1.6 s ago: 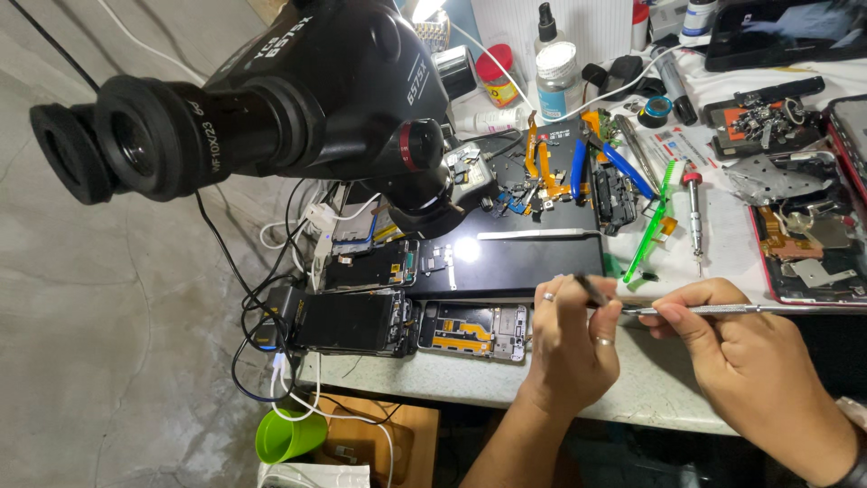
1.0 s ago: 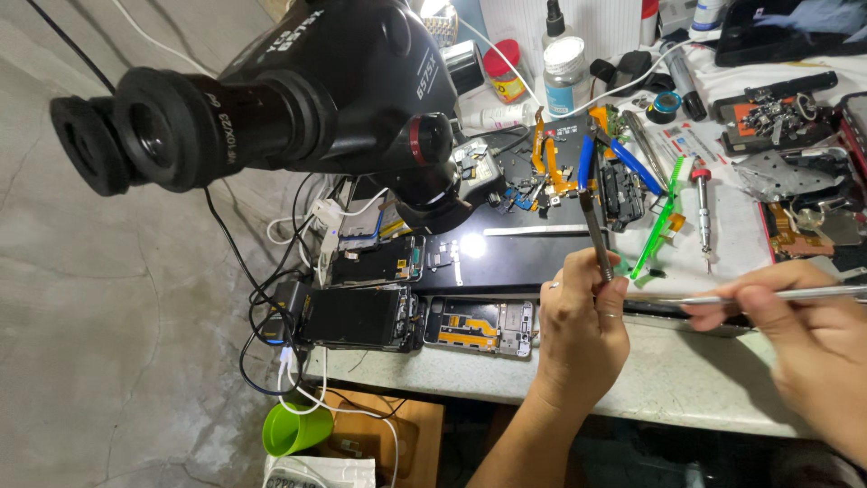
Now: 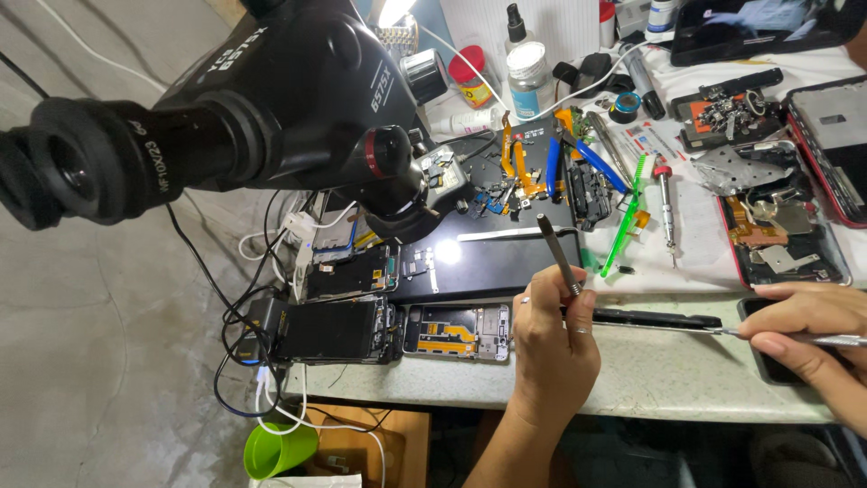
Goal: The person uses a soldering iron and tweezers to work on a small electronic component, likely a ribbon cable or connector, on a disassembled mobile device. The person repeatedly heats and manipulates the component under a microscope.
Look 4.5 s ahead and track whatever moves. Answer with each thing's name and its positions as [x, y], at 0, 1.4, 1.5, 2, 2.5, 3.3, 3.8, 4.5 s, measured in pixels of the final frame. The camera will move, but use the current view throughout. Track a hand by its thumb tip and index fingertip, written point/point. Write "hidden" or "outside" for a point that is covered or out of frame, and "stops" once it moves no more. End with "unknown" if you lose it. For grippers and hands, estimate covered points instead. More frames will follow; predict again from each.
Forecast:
phone frame with orange ribbon cable: [623, 320] [623, 312] [621, 312] [618, 309] [632, 313] [625, 309] [627, 309] [626, 301]
dark metal craft knife: [558, 255] [556, 246] [557, 246] [556, 243] [587, 265] [678, 231] [679, 229] [679, 218]
silver metal pry tool: [813, 339] [815, 333] [814, 335] [807, 330] [794, 331] [777, 334] [819, 352] [778, 324]
left hand: [584, 291]/[577, 273] [585, 283]/[578, 266] [585, 284]/[578, 267] [585, 283]/[578, 263] [619, 293]/[608, 283] [704, 287]/[682, 266] [705, 287]/[684, 262] [705, 278]/[684, 255]
right hand: [763, 336]/[752, 323] [755, 328]/[734, 324] [755, 331]/[737, 328] [744, 324]/[731, 327] [740, 331]/[730, 326] [726, 339]/[731, 320] [754, 348]/[743, 334] [722, 330]/[729, 318]

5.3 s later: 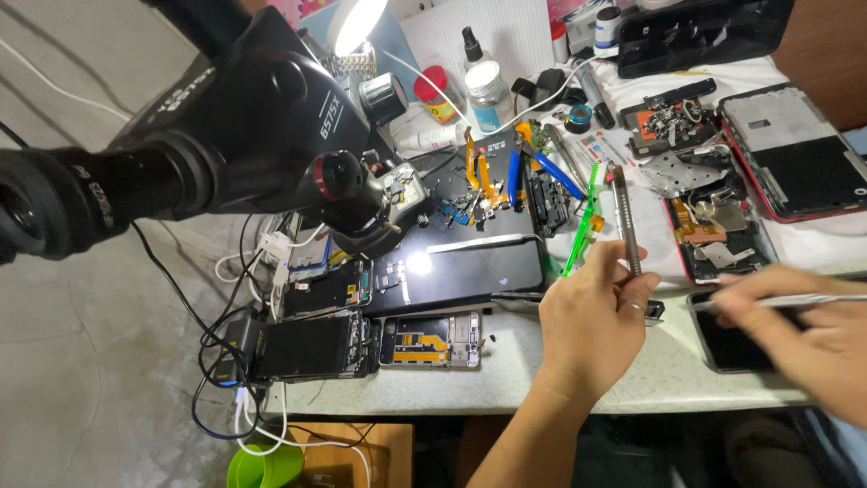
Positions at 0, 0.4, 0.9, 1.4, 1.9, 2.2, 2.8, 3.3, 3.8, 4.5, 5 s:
phone frame with orange ribbon cable: [583, 304] [583, 304] [586, 304] [596, 318] [594, 313] [594, 315] [589, 311] [603, 313] [597, 317] [640, 321] [648, 336]
dark metal craft knife: [626, 222] [626, 224] [627, 227] [504, 269] [437, 299] [432, 314] [433, 291] [420, 316] [523, 258] [644, 257] [619, 232]
silver metal pry tool: [786, 301] [779, 314] [698, 319] [712, 313] [734, 298] [732, 299] [728, 293] [752, 292] [701, 306] [748, 293] [723, 309]
left hand: [652, 278]/[629, 256] [653, 277]/[630, 257] [652, 280]/[632, 257] [543, 287]/[533, 276] [486, 301]/[472, 289] [482, 312]/[465, 300] [475, 294]/[469, 284] [487, 313]/[479, 308] [553, 285]/[539, 276] [637, 316]/[628, 295] [654, 295]/[630, 281]
right hand: [736, 302]/[731, 306] [738, 315]/[723, 309] [667, 328]/[676, 313] [670, 317]/[675, 316] [690, 300]/[698, 311] [690, 301]/[697, 312] [679, 304]/[686, 310] [709, 301]/[700, 307] [650, 330]/[654, 332] [695, 308]/[677, 307] [699, 320]/[679, 292]

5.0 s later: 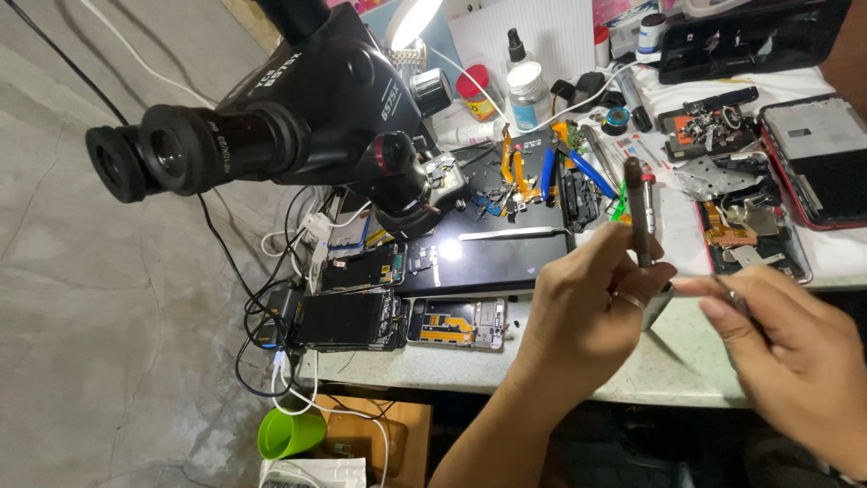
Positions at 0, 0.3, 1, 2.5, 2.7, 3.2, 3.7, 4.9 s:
phone frame with orange ribbon cable: [657, 306] [648, 309] [632, 301] [629, 303] [630, 303] [629, 302] [635, 293] [636, 303]
dark metal craft knife: [637, 214] [619, 223] [574, 244] [574, 217] [573, 217] [573, 218] [580, 217] [569, 261]
silver metal pry tool: [732, 297] [723, 345] [701, 342] [747, 289] [739, 275] [739, 277] [751, 254] [739, 257]
left hand: [665, 271]/[644, 257] [651, 277]/[640, 264] [620, 274]/[609, 256] [619, 264]/[601, 260] [618, 266]/[600, 258] [619, 265]/[601, 258] [623, 260]/[605, 253] [620, 284]/[601, 270]
right hand: [707, 306]/[691, 280] [707, 332]/[674, 288] [664, 300]/[664, 277] [745, 288]/[729, 280] [757, 291]/[746, 268] [734, 273]/[728, 268] [696, 272]/[700, 263] [677, 261]/[672, 277]

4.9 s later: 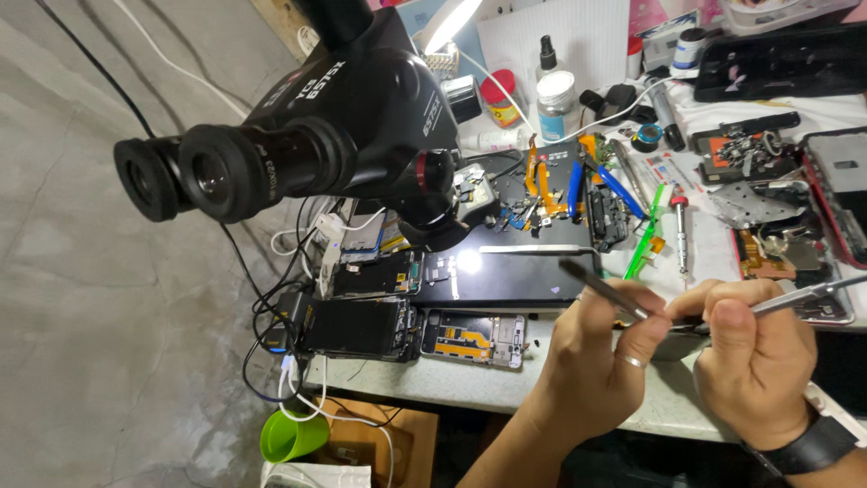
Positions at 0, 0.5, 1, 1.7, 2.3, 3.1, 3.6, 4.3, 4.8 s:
phone frame with orange ribbon cable: [677, 339] [666, 349] [671, 351] [672, 344] [670, 345] [676, 344] [665, 348] [655, 347] [651, 343]
dark metal craft knife: [607, 291] [564, 374] [579, 385] [659, 259] [638, 254] [635, 249] [617, 266] [589, 259] [589, 254]
silver metal pry tool: [791, 298] [781, 300] [782, 292] [779, 287] [773, 305] [791, 286] [757, 324] [750, 305] [756, 334]
left hand: [663, 320]/[642, 303] [647, 366]/[619, 348] [653, 369]/[635, 357] [675, 321]/[651, 303] [668, 314]/[642, 296] [665, 308]/[643, 291] [651, 317]/[636, 299] [642, 306]/[622, 286] [641, 296]/[617, 281]
right hand: [724, 297]/[712, 311] [712, 302]/[690, 316] [709, 298]/[683, 311] [711, 295]/[685, 305] [712, 296]/[691, 319] [715, 297]/[701, 300] [685, 312]/[682, 321] [681, 307]/[668, 311] [685, 332]/[683, 313]

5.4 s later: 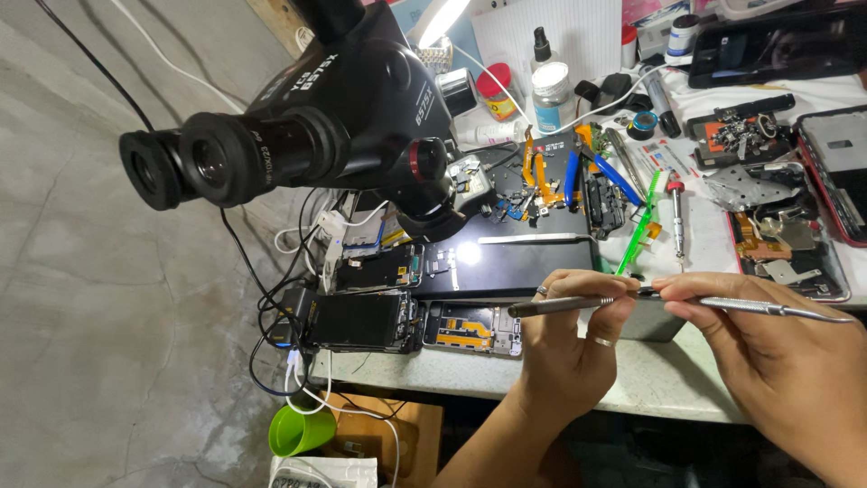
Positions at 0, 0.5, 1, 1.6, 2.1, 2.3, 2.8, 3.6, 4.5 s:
dark metal craft knife: [561, 305] [568, 278] [568, 305] [646, 327] [619, 189] [617, 218] [593, 313] [631, 241] [648, 216]
silver metal pry tool: [761, 308] [764, 304] [766, 311] [764, 313] [766, 318] [766, 312] [765, 309] [765, 308] [765, 325]
left hand: [627, 297]/[620, 293] [625, 283]/[615, 272] [625, 300]/[615, 290] [635, 310]/[650, 290] [648, 257]/[623, 243] [639, 280]/[628, 257] [647, 308]/[633, 296] [650, 282]/[643, 262] [651, 283]/[650, 258]

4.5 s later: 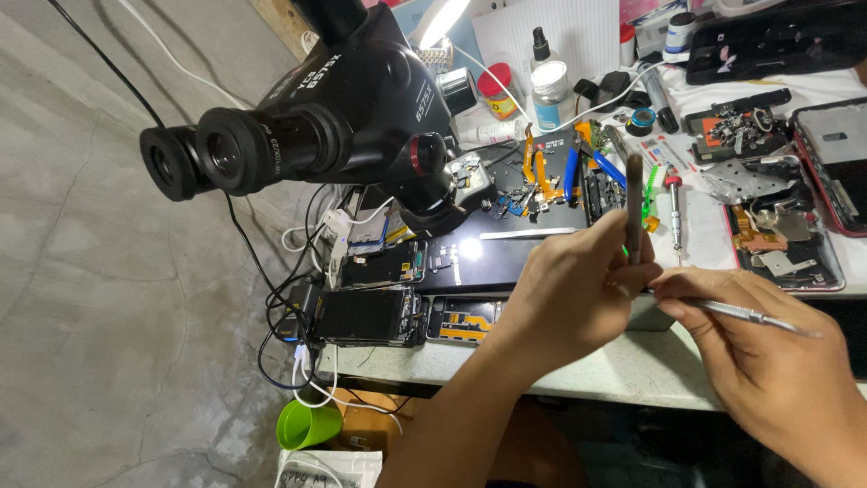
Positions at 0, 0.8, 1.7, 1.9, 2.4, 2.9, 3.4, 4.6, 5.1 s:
phone frame with orange ribbon cable: [648, 310] [654, 317] [626, 355] [626, 355] [625, 356] [625, 381] [609, 370] [650, 413] [655, 408]
dark metal craft knife: [634, 210] [596, 354] [621, 439] [621, 437] [618, 432] [591, 450] [559, 471] hidden hidden
silver metal pry tool: [749, 316] [801, 260] [754, 283] [755, 276] [743, 253] [650, 278] [602, 282] [619, 198] [650, 170]
left hand: [638, 275]/[636, 250] [631, 332]/[637, 326] [624, 445]/[633, 461] [620, 439]/[632, 459] [629, 447]/[630, 459] [618, 474]/[610, 476] [595, 431]/[591, 435] outside outside/[625, 486]
right hand: [670, 309]/[667, 284] [822, 238]/[783, 240] [723, 311]/[711, 315] [730, 302]/[711, 312] [754, 277]/[724, 290] [647, 298]/[641, 289] [628, 303]/[624, 285] [603, 241]/[603, 228] [632, 230]/[635, 221]

